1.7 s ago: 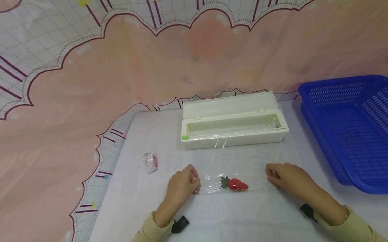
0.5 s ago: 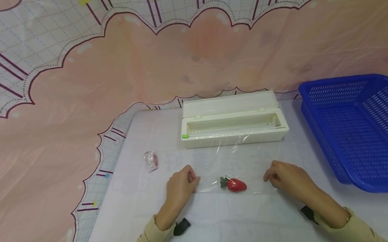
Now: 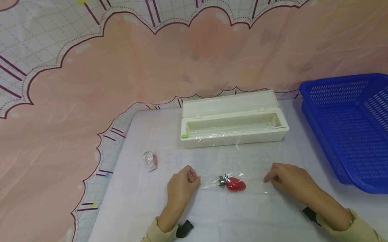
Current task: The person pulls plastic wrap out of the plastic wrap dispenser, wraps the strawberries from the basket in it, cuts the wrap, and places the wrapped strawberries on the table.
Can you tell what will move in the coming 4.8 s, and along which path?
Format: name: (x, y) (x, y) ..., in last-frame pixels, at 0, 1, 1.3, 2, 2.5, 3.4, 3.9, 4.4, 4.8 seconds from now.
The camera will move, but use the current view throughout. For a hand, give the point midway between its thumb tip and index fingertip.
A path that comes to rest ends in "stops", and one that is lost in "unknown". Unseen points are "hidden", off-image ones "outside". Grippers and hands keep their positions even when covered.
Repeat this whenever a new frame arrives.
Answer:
red strawberry with green leaves: (233, 184) (233, 184) (233, 184) (234, 184) (234, 183) (233, 176) (234, 172) (234, 171) (233, 169)
clear plastic wrap sheet: (232, 180) (232, 179) (232, 179) (236, 177) (236, 175) (235, 170) (235, 167) (235, 165) (234, 163)
left hand: (193, 178) (187, 175) (190, 174) (221, 186) (224, 185) (224, 178) (222, 172) (229, 172) (228, 171)
right hand: (266, 183) (267, 185) (266, 185) (240, 186) (236, 187) (235, 180) (234, 174) (235, 171) (233, 169)

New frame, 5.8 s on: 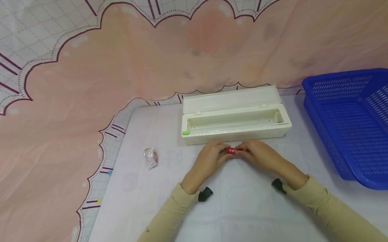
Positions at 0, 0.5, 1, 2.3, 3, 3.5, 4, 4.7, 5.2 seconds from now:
red strawberry with green leaves: (230, 151) (231, 148) (231, 149) (229, 151) (226, 153) (225, 155) (224, 157) (224, 157) (222, 159)
clear plastic wrap sheet: (233, 149) (233, 147) (233, 148) (228, 150) (219, 154) (218, 156) (218, 157) stops
green sliding cutter: (186, 133) (186, 133) (186, 133) (186, 133) (186, 133) (186, 133) (187, 133) (200, 131) (201, 131)
left hand: (226, 151) (225, 147) (226, 148) (214, 149) (186, 141) (179, 131) (183, 134) (196, 132) (198, 132)
right hand: (231, 153) (233, 149) (234, 148) (219, 153) (217, 153) (217, 155) (217, 157) (217, 157) (214, 157)

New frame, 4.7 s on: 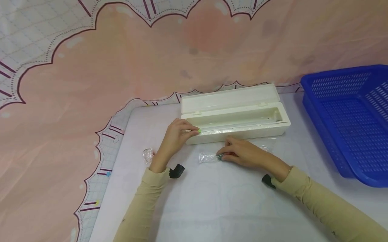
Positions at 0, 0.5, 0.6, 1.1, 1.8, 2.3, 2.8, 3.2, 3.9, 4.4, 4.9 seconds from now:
clear plastic wrap sheet: (216, 157) (214, 157) (213, 156) (213, 156) (214, 156) (212, 157) (257, 149) (261, 150) stops
green sliding cutter: (198, 130) (200, 131) (200, 131) (200, 131) (202, 131) (208, 130) (245, 127) (261, 125) (291, 122) (285, 121) (285, 121)
left hand: (195, 132) (196, 132) (196, 132) (196, 131) (198, 132) (204, 131) (240, 128) (255, 127) (285, 124) (279, 122) (255, 124)
right hand: (216, 157) (212, 157) (211, 158) (211, 159) (208, 160) (208, 160) (216, 163) (211, 160) (212, 161) (212, 162) (215, 159)

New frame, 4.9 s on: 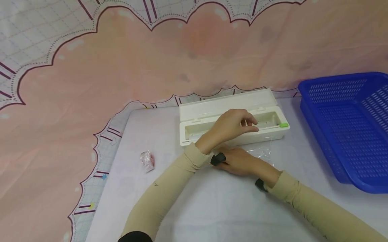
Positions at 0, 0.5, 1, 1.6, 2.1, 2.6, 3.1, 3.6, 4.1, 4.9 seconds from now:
clear plastic wrap sheet: (261, 154) (211, 159) (210, 158) (211, 158) (211, 158) (210, 159) (210, 159) (211, 159) (217, 159) (217, 163)
left hand: (253, 128) (218, 135) (202, 140) (200, 141) (198, 135) (197, 136) (193, 138) (200, 149) (213, 166) (207, 167)

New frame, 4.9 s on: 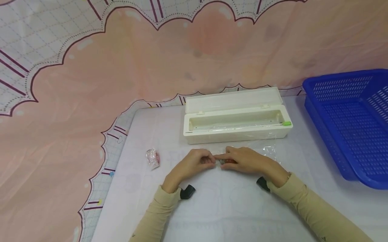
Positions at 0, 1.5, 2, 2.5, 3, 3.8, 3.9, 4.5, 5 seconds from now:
clear plastic wrap sheet: (221, 161) (230, 157) (232, 158) (233, 158) (233, 156) (232, 160) (232, 161) (233, 163) (229, 162)
left hand: (211, 165) (217, 163) (227, 164) (227, 162) (227, 164) (224, 164) stops
right hand: (213, 164) (229, 163) (231, 163) (231, 164) (230, 164) (232, 164) (232, 163) (229, 167) (226, 165)

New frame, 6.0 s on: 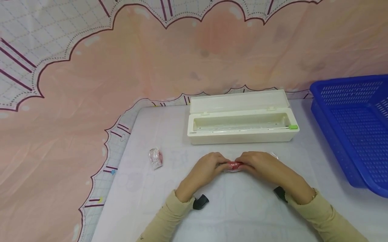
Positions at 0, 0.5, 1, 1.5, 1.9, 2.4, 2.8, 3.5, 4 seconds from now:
red strawberry with green leaves: (233, 165) (233, 163) (233, 163) (235, 161) (236, 154) (234, 147) (232, 150) (238, 160) (241, 165)
clear plastic wrap sheet: (233, 165) (233, 163) (233, 163) (235, 161) (237, 154) (238, 155) (237, 161) (236, 168) (238, 173)
left hand: (227, 166) (225, 162) (222, 163) (216, 154) (202, 141) (221, 153) (225, 152) (233, 160) (235, 165)
right hand: (233, 166) (235, 165) (233, 164) (235, 162) (237, 156) (233, 151) (231, 160) (236, 152) (237, 155)

